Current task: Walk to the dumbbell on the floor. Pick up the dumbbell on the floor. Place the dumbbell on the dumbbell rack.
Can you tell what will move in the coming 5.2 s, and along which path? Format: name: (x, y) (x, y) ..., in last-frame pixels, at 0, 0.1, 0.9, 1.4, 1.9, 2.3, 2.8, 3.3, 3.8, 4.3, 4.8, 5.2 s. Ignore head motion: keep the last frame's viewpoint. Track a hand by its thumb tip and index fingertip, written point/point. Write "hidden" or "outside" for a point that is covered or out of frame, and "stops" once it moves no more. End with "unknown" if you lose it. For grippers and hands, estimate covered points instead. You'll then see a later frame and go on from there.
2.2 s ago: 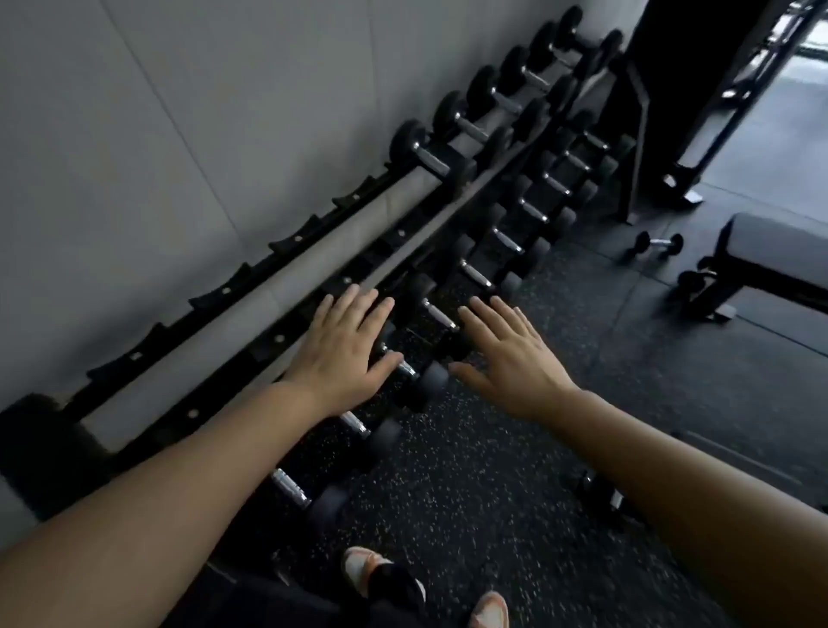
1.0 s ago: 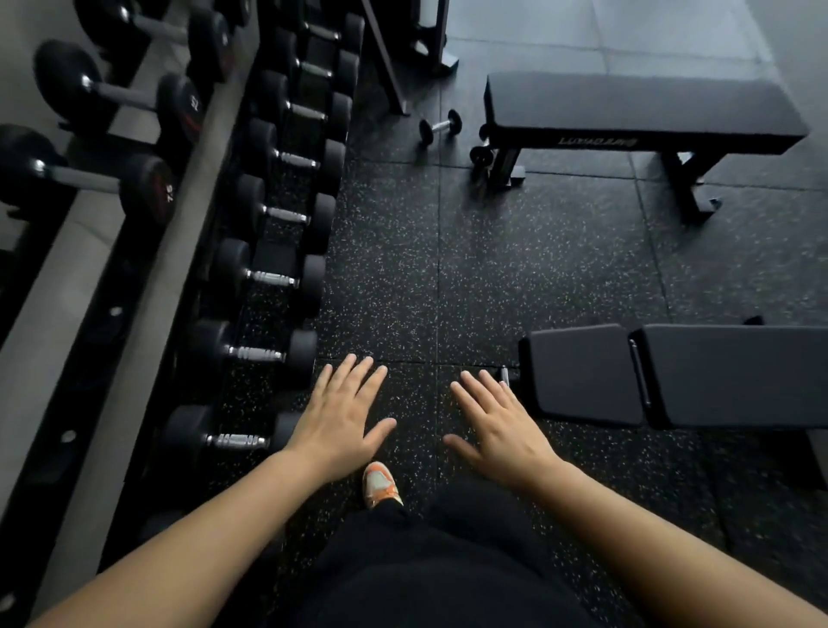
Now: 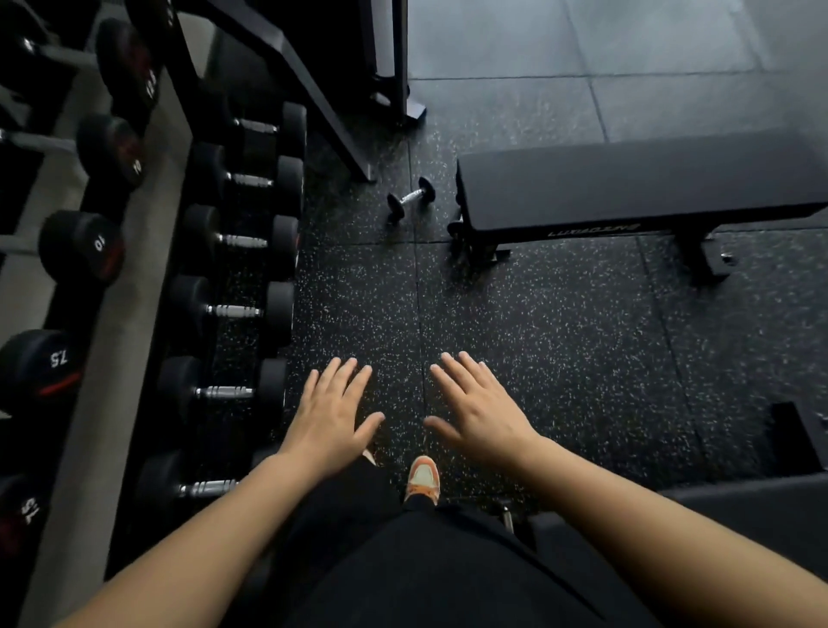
small thin-headed black dumbbell: (411, 197) (411, 197) (411, 197) (411, 197) (411, 197) (411, 197) (413, 198) (412, 195) (412, 118) (365, 51) (296, 89) (309, 250)
small thin-headed black dumbbell: (458, 224) (458, 224) (458, 224) (458, 224) (458, 224) (458, 224) (465, 222) (462, 213) (460, 121) (413, 5) (322, 31) (272, 158)
left hand: (379, 410)/(363, 361) (377, 371)/(361, 328) (387, 125)/(382, 104) (422, 85)/(417, 76) (433, 126)/(428, 122) (430, 171)/(422, 168) (423, 194)/(420, 196) (424, 185)/(417, 193) (420, 100)/(415, 114) (363, 22)/(351, 37) (273, 58)/(269, 55) (271, 226)/(271, 227)
right hand: (426, 415)/(435, 362) (425, 377)/(433, 330) (412, 128)/(428, 113) (458, 80)/(469, 76) (455, 122)/(465, 123) (452, 176)/(461, 181) (458, 207)/(468, 215) (455, 198)/(461, 205) (453, 102)/(459, 112) outside (303, 12)/(306, 19) (255, 149)/(256, 152)

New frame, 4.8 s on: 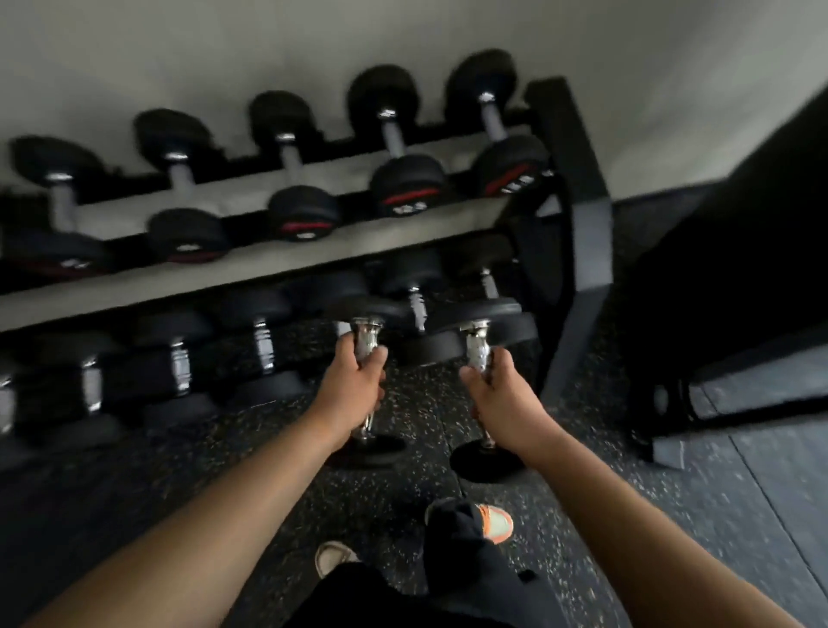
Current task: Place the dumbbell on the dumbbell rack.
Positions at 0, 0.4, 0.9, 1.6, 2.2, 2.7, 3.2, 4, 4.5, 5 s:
small thin-headed black dumbbell: (366, 382) (3, 512) outside outside outside outside outside outside outside outside
small thin-headed black dumbbell: (481, 386) (72, 449) outside outside outside outside outside outside outside outside
left hand: (383, 346)/(379, 342) outside outside outside outside outside outside outside outside outside
right hand: (463, 364)/(475, 365) (47, 430)/(81, 421) outside outside outside outside outside outside outside outside

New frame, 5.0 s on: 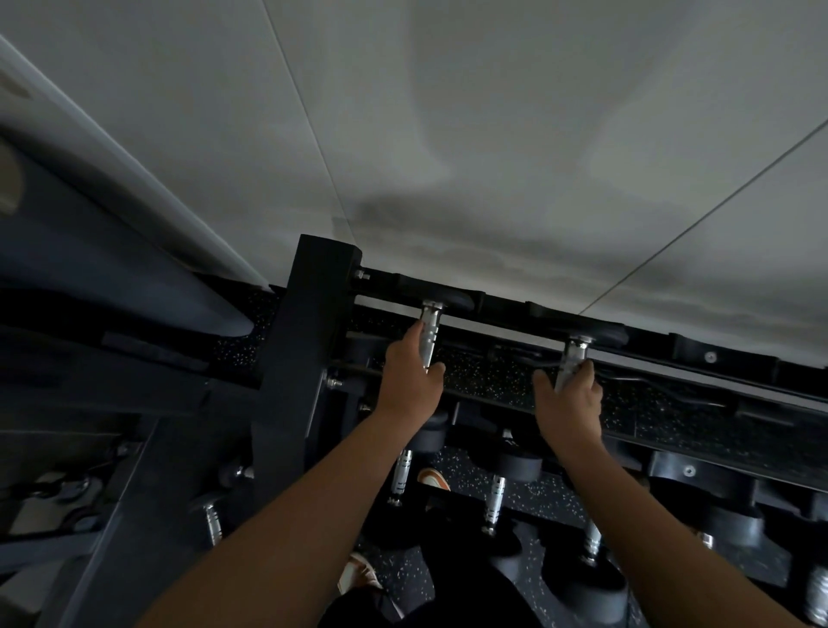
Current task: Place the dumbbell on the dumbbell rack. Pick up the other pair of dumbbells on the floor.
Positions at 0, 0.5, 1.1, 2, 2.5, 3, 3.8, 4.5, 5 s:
thicker black dumbbell with chrome handle: (212, 522) (212, 522) (212, 522) (212, 522) (217, 522) (217, 524) (196, 557) outside outside
thicker black dumbbell with chrome handle: (243, 473) (243, 473) (243, 473) (243, 473) (252, 475) (256, 480) (218, 523) outside outside
left hand: (439, 365)/(420, 322) (375, 379)/(353, 349) outside (193, 550)/(187, 546) (218, 512)/(205, 511) (215, 512)/(204, 510) (195, 539)/(189, 533) outside outside
right hand: (536, 371)/(583, 361) (422, 383)/(463, 343) outside/(153, 565) (206, 535)/(217, 505) (247, 484)/(255, 462) (252, 486)/(257, 473) (209, 517)/(218, 504) outside/(125, 625) outside

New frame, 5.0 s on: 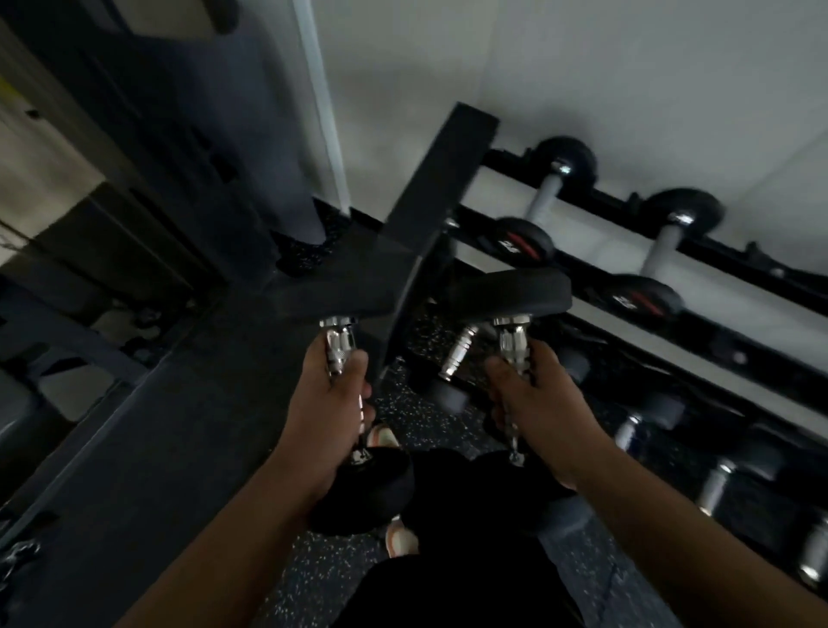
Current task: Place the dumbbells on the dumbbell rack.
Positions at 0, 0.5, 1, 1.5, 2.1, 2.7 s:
thicker black dumbbell with chrome handle: (349, 395) (659, 388) outside (820, 306) (798, 312) (793, 315)
thicker black dumbbell with chrome handle: (515, 392) (815, 443) outside outside outside outside
left hand: (362, 350)/(361, 344) (686, 361)/(666, 350) outside outside/(815, 287) (801, 303)/(788, 285) (806, 300)/(771, 280)
right hand: (488, 356)/(497, 352) (798, 391)/(793, 404) outside outside outside outside

